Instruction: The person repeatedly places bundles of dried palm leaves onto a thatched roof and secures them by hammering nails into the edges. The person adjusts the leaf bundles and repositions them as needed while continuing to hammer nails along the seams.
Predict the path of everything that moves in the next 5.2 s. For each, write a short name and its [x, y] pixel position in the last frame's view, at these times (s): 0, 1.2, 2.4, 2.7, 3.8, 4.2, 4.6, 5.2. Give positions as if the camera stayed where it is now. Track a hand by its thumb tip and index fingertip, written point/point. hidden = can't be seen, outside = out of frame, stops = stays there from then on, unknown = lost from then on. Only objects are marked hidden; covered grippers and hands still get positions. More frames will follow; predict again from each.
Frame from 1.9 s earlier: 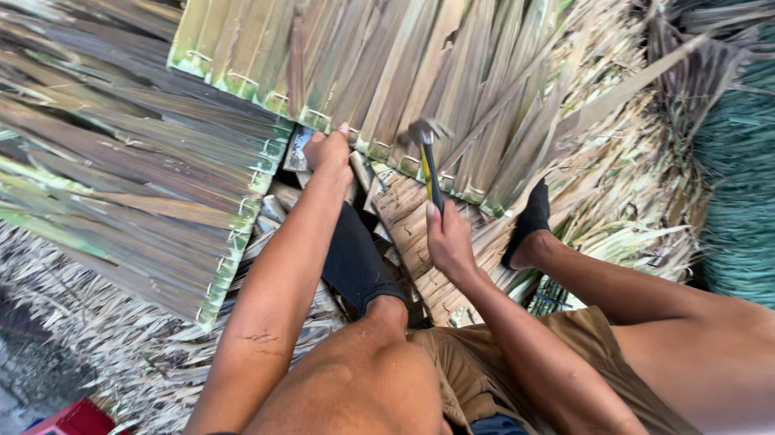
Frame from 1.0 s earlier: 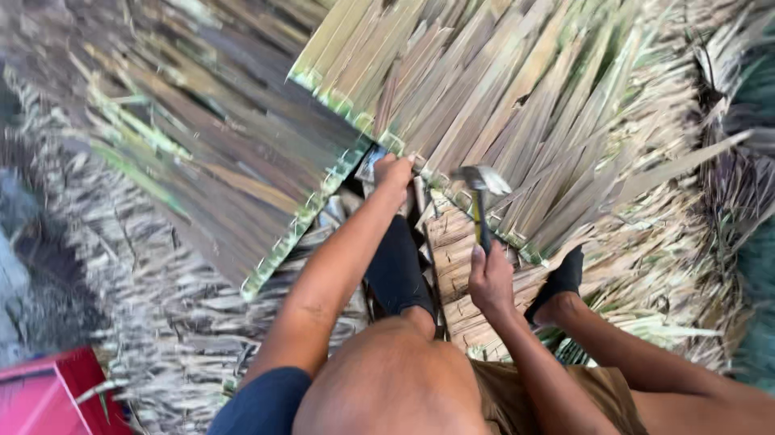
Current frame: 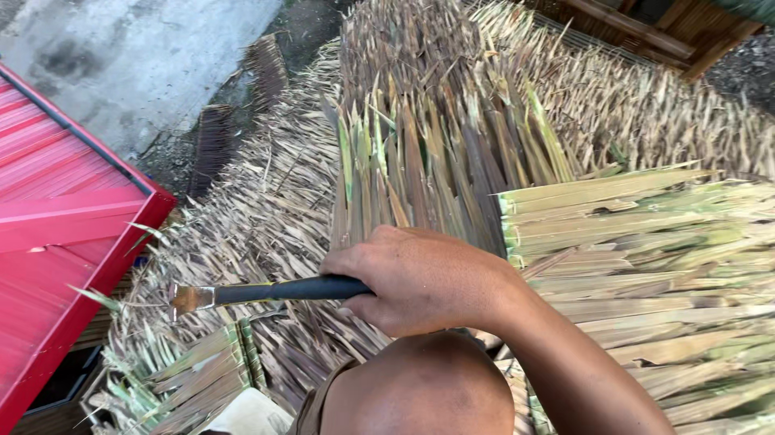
claw hammer with black and yellow handle: [276, 291] [299, 350] [555, 350] [548, 343] [552, 341] [553, 340] [549, 323] [594, 341]
left hand: [353, 343]/[354, 330] outside [539, 260]/[548, 262] [531, 291]/[533, 293] [527, 282]/[530, 274] [503, 258]/[498, 250] [508, 257]/[499, 251] [509, 258]/[500, 255]
right hand: [368, 308]/[358, 300] [363, 365]/[341, 339] [546, 374]/[551, 389] [533, 369]/[531, 387] [541, 364]/[534, 384] [551, 366]/[539, 386] [553, 346]/[547, 351] [562, 359]/[550, 370]

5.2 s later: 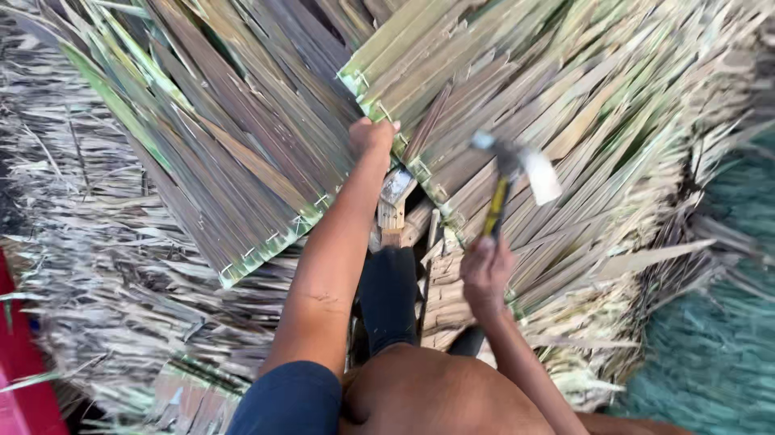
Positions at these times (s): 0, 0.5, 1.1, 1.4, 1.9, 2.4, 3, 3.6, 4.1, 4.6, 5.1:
claw hammer with black and yellow handle: [499, 199] [521, 104] outside outside outside [232, 339] [246, 367] [259, 364] [262, 358] [257, 356] [276, 230]
stitched palm leaf panel: [194, 405] [194, 405] [194, 405] [194, 405] [194, 405] outside [248, 427] [237, 432] [253, 418] [242, 430] [276, 312]
left hand: [391, 136]/[380, 137] [205, 409]/[221, 397] outside outside outside [281, 410]/[276, 411] [296, 411]/[291, 407] [275, 411]/[275, 409] [263, 410]/[266, 405] [275, 399]/[267, 401] unknown
right hand: [477, 237]/[470, 245] [571, 227]/[585, 230] outside outside outside/[226, 405] [252, 344]/[283, 334] [265, 373]/[291, 360] [277, 370]/[298, 362] [280, 366]/[302, 357] [277, 364]/[296, 355] [306, 269]/[315, 258]

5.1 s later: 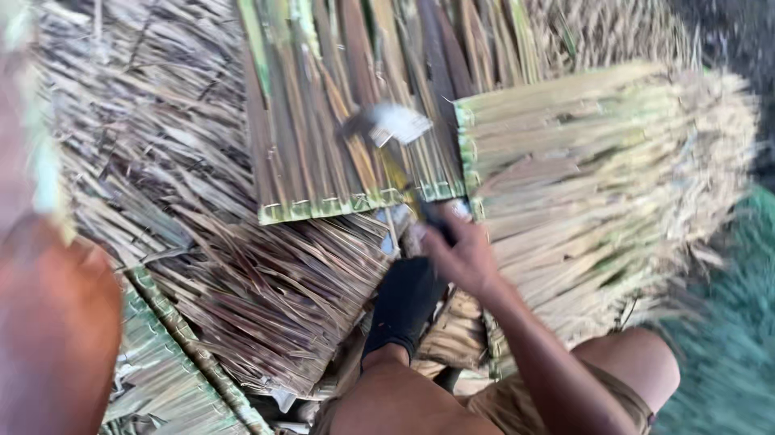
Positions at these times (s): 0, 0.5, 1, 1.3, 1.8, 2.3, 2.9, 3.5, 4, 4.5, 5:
claw hammer with black and yellow handle: [407, 184] [594, 150] [569, 144] [477, 171] [485, 176] [492, 165] [496, 225] [500, 236] [491, 240] [494, 225] [493, 247]
stitched palm leaf panel: [284, 280] [531, 98] [458, 95] [416, 132] [418, 136] [423, 135] [402, 140] [401, 141] [398, 143] [390, 148] [379, 140]
right hand: [418, 230]/[422, 226] [549, 168]/[554, 158] [525, 164]/[529, 156] [465, 195]/[481, 190] [471, 197]/[482, 192] [479, 191]/[488, 186] [503, 255]/[501, 260] [495, 271]/[496, 283] [498, 269]/[499, 282] [498, 259]/[498, 268] [495, 272]/[495, 279]

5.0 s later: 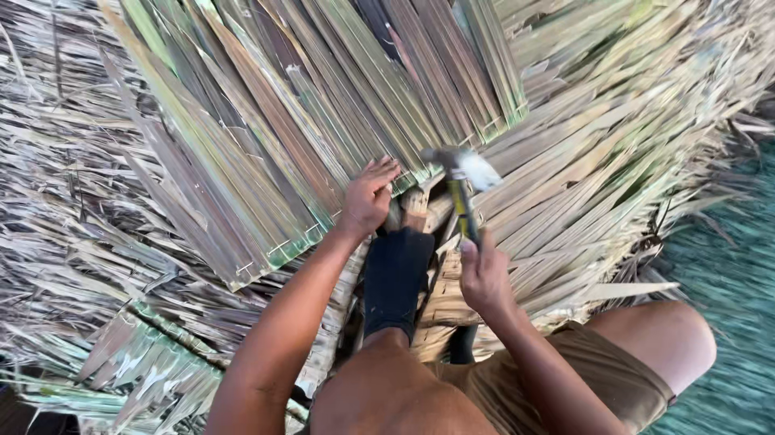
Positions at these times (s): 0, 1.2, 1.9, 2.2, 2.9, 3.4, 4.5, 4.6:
claw hammer with black and yellow handle: [463, 205] outside [392, 215] [411, 215] [404, 219] [410, 218] [405, 220] [401, 207]
left hand: [384, 183]/[395, 163] outside [322, 233]/[323, 233] [353, 207]/[354, 204] [342, 222]/[339, 217] [325, 213]/[319, 215] stops
right hand: [467, 235]/[473, 238] outside [419, 242]/[435, 237] [430, 241]/[448, 248] [425, 257]/[432, 257] [434, 252]/[448, 257] [433, 242]/[441, 234] [429, 237]/[438, 227]

